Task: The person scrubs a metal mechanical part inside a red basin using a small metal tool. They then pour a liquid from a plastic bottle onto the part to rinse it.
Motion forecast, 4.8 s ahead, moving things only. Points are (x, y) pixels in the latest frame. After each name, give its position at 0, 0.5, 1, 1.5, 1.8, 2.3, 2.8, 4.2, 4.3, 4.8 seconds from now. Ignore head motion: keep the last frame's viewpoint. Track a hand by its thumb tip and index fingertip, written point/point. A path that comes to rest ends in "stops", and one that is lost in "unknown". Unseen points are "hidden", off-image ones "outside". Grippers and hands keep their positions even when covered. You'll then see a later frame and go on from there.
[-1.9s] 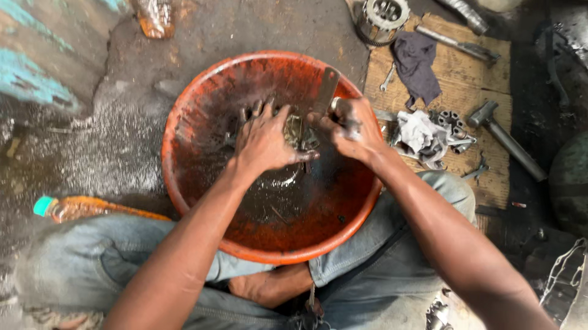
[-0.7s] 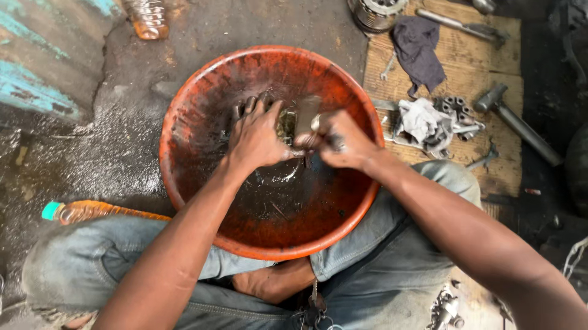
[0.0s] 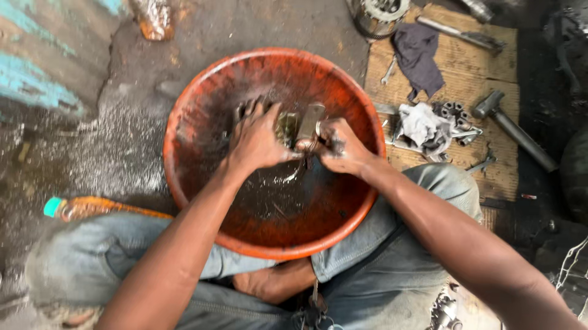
metal engine cover: (277, 131) (273, 134) (277, 132) (277, 129) (268, 131) (258, 130) (248, 134) (251, 135) (249, 133) (259, 140)
flat metal scraper blade: (310, 126) (315, 120) (336, 97) (356, 85) (341, 94) (341, 97) (328, 101) (283, 126) (289, 118) (301, 116)
left hand: (301, 157)/(277, 98) (307, 157)/(276, 101) (304, 158)/(274, 102) (311, 155)/(278, 97) (247, 159)/(249, 110) (227, 125)/(221, 107) (263, 148)/(249, 121) (262, 159)/(252, 110) (263, 159)/(246, 109) (280, 163)/(261, 109)
right hand: (311, 141)/(315, 141) (314, 133)/(318, 120) (316, 119)/(316, 121) (334, 103)/(350, 111) (322, 116)/(330, 115) (323, 116)/(334, 117) (311, 118)/(318, 126) (272, 150)/(282, 144) (279, 140)/(282, 142) (287, 131)/(287, 129)

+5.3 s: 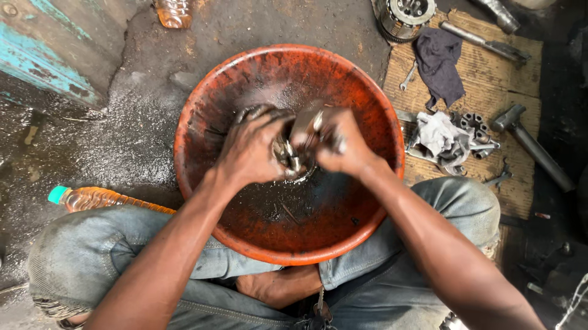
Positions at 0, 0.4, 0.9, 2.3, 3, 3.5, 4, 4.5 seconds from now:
metal engine cover: (280, 147) (280, 148) (280, 146) (281, 146) (283, 146) (285, 147) (288, 147) (291, 154)
flat metal scraper blade: (306, 125) (304, 138) (310, 128) (320, 109) (320, 114) (316, 119) (302, 135) (307, 144)
left hand: (299, 164)/(296, 115) (294, 167)/(295, 118) (294, 165)/(295, 118) (291, 171)/(295, 120) (295, 172)/(295, 125) (296, 165)/(296, 125) (296, 160)/(297, 131) (299, 162)/(301, 129)
right hand: (302, 141)/(300, 144) (310, 145)/(300, 146) (310, 143)/(309, 141) (311, 126)/(319, 114) (319, 111)/(322, 109) (339, 120)/(316, 115) (319, 141)/(308, 129) (327, 138)/(311, 133)

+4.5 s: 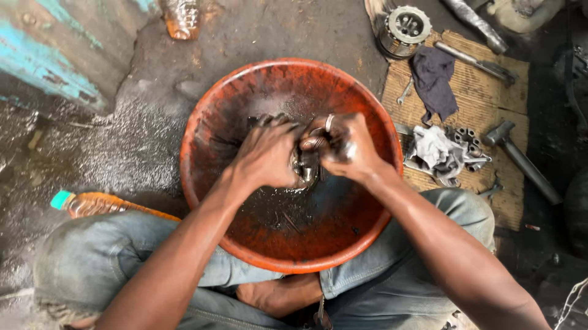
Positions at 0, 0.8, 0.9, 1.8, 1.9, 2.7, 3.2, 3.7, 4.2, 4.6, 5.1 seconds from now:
metal engine cover: (294, 157) (292, 144) (292, 151) (299, 138) (297, 140) (293, 142) (288, 145) (292, 147) (291, 143) (290, 143) (293, 139)
flat metal scraper blade: (311, 147) (322, 125) (321, 127) (336, 116) (331, 119) (315, 128) (302, 139) (316, 128) (310, 135) (315, 132) (320, 130)
left hand: (302, 165)/(304, 132) (298, 164)/(298, 112) (300, 168)/(299, 114) (297, 170)/(287, 104) (295, 171)/(287, 103) (282, 169)/(285, 109) (282, 166)/(286, 110) (282, 167)/(288, 112) (285, 162)/(292, 113) (290, 162)/(295, 116) (284, 160)/(285, 106)
right hand: (330, 142)/(315, 136) (324, 119)/(325, 122) (324, 116)/(325, 119) (336, 109)/(338, 110) (332, 111)/(333, 111) (319, 116)/(312, 124) (308, 137)/(299, 139) (317, 128)/(307, 130) (302, 133)/(298, 137) (309, 154)/(292, 149) (314, 125)/(316, 128)

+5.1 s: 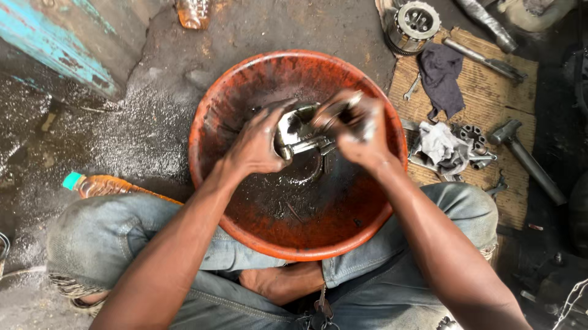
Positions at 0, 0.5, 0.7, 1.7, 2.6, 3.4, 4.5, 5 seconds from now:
metal engine cover: (297, 132) (297, 138) (289, 153) (287, 147) stops
flat metal scraper blade: (323, 122) (321, 128) (318, 137) (329, 127) (346, 117) (328, 131) (349, 115) (340, 115)
left hand: (287, 152)/(290, 99) (310, 177)/(287, 100) (300, 172)/(288, 104) (296, 126)/(283, 134) (315, 122)/(289, 136) (315, 118)/(285, 136) stops
right hand: (317, 117)/(319, 120) (321, 122)/(328, 122) (320, 136)/(321, 133) (342, 131)/(337, 129) (357, 121)/(346, 115) (340, 125)/(336, 124) (349, 104)/(350, 108) (342, 109)/(339, 110)

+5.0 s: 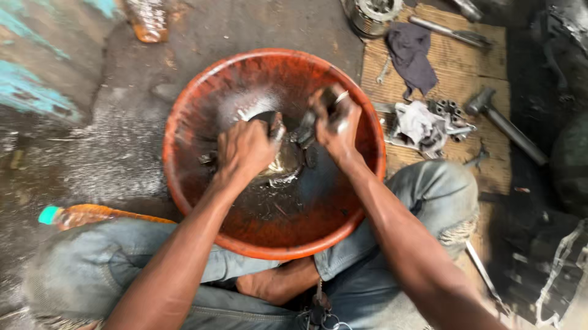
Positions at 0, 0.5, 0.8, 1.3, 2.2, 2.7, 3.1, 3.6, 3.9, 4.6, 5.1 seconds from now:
flat metal scraper blade: (312, 116) (311, 121) (310, 113) (312, 105) (316, 112) (306, 122) (296, 127) (305, 119) (299, 133) (303, 126) (303, 128)
right hand: (314, 110)/(311, 111) (311, 112)/(304, 111) (304, 108)/(306, 108) (307, 104)/(309, 101) (304, 124)/(316, 133) (303, 131)/(305, 137) (297, 136)/(300, 137) (302, 130)/(302, 128) (298, 140)/(303, 139) (308, 133)/(309, 139) (305, 134)/(310, 136)

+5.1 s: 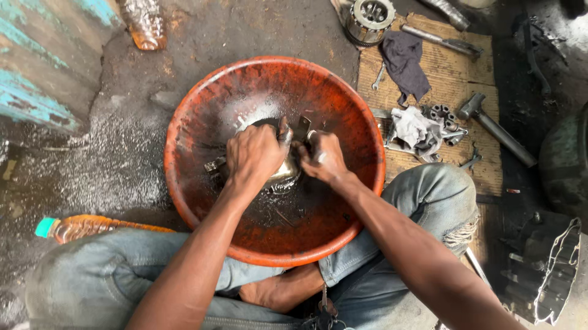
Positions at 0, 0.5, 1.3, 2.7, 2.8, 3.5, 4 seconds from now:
metal engine cover: (266, 159) (264, 156) (267, 160) (263, 197) stops
flat metal scraper blade: (302, 131) (306, 134) (333, 113) (347, 203) stops
clear, nearly empty plastic bottle with green cap: (144, 18) (144, 18) (144, 18) outside outside outside (226, 36)
left hand: (288, 125)/(266, 149) (287, 124)/(265, 143) (278, 131)/(260, 149) (149, 22)/outside (148, 12)/outside (167, 35)/(139, 20) (196, 65)/(184, 42)
right hand: (303, 138)/(308, 140) (305, 148)/(303, 140) (324, 130)/(326, 131) (294, 102)/(282, 96) (293, 106)/(281, 101) (304, 107)/(290, 100) (311, 94)/(294, 85)

